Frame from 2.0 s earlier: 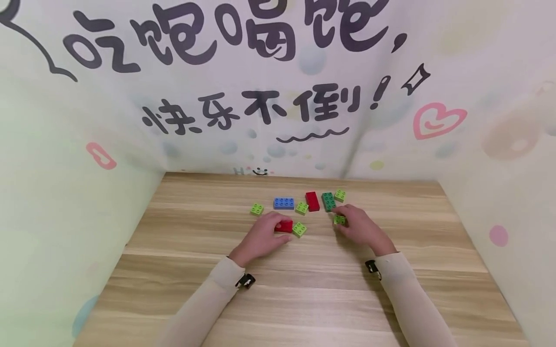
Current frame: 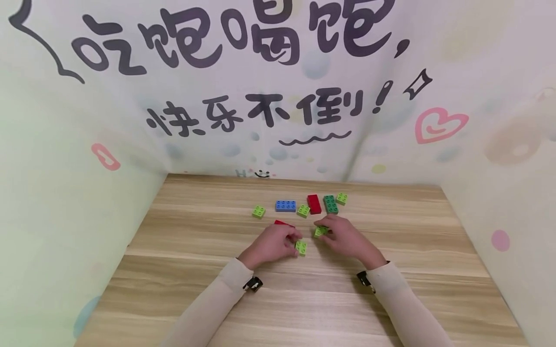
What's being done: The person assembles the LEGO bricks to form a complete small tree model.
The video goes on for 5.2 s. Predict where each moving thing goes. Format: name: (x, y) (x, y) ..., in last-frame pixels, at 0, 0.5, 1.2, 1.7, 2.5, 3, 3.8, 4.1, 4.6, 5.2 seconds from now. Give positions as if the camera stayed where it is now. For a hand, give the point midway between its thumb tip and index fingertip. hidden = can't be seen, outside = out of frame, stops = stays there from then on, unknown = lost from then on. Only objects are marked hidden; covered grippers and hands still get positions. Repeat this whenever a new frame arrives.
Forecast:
small lime green square brick: (301, 248) (298, 258) (297, 262) hidden hidden (297, 264) stops
small lime green square brick: (321, 231) (308, 241) (299, 253) stops
left hand: (299, 246) (296, 258) stops
right hand: (315, 232) (306, 241) (296, 255) (293, 257) (295, 261) (294, 243) (298, 212) (300, 209) (301, 212) (299, 217)

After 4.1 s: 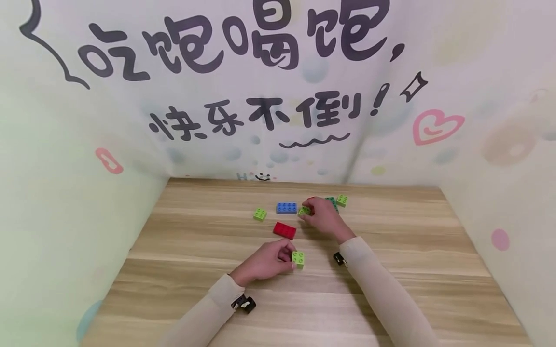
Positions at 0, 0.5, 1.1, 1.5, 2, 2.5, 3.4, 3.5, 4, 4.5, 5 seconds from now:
small lime green square brick: (304, 211) (303, 213) (301, 218) (301, 227) (300, 239) (300, 252) stops
left hand: (296, 261) (296, 260) (296, 259) (296, 259) (296, 258) (295, 258) (295, 258) (296, 258) (286, 241) (286, 227) (290, 231)
right hand: (300, 211) (301, 213) (300, 219) (298, 227) (299, 240) (298, 252) (296, 255) stops

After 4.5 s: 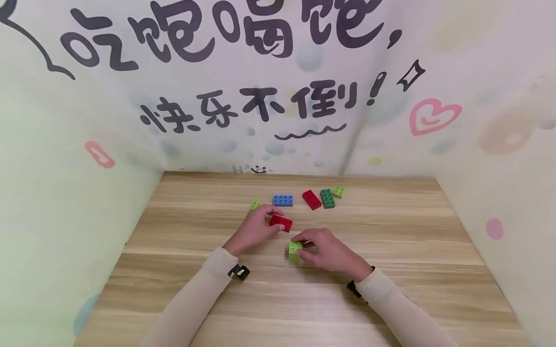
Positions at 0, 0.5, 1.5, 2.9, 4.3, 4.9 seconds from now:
red rectangular brick: (281, 223) (280, 224) (274, 226) (280, 237) stops
left hand: (283, 221) (286, 224) (279, 227) (288, 238) stops
right hand: (293, 250) (292, 249) (292, 247) (291, 244) (297, 223) (307, 199)

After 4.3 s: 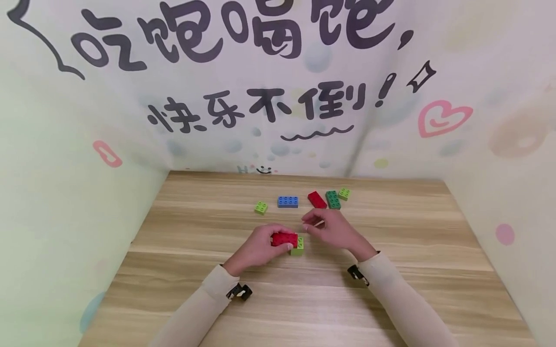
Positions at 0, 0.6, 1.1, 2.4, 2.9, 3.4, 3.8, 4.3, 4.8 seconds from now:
red rectangular brick: (317, 200) (315, 198) (316, 198) (316, 210) (315, 221) (313, 233) (310, 239) stops
right hand: (302, 224) (313, 201) (311, 197) (309, 210) (304, 221) (303, 234) (301, 240) stops

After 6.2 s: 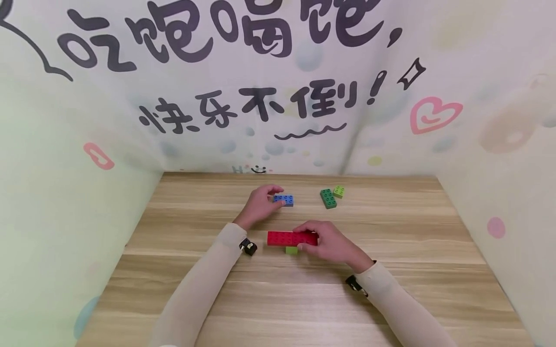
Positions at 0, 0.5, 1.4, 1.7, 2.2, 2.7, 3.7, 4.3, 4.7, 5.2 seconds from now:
red rectangular brick: (280, 238) (280, 238) (280, 238) (279, 238) (279, 238) (279, 241) (270, 236) stops
blue rectangular brick: (283, 200) (283, 200) (287, 196) (288, 200) (286, 211) (285, 229) (286, 234) stops
left hand: (283, 196) (283, 201) (285, 198) (286, 201) (284, 213) (285, 228) (285, 236) stops
right hand: (294, 240) (295, 241) (295, 240) (294, 240) (294, 241) (296, 243) (296, 243) (296, 243) (296, 242) (306, 223)

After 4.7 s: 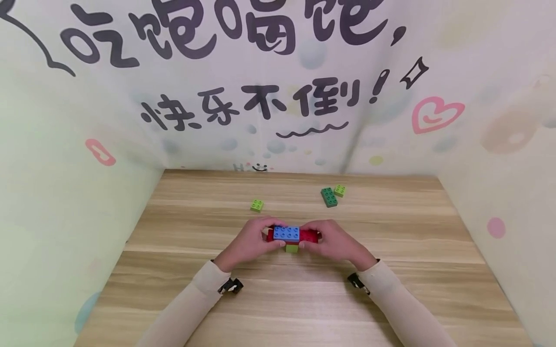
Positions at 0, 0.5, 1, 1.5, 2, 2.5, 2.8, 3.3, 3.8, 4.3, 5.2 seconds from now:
small lime green square brick: (339, 190) (339, 190) (339, 190) (339, 190) (340, 189) (342, 188) (339, 191) (327, 201) (312, 221) (306, 233) (306, 235)
right hand: (297, 240) (307, 222) (320, 195) (335, 183) (339, 187) (340, 188) (337, 191) (324, 202) (310, 223) (302, 235) (302, 238)

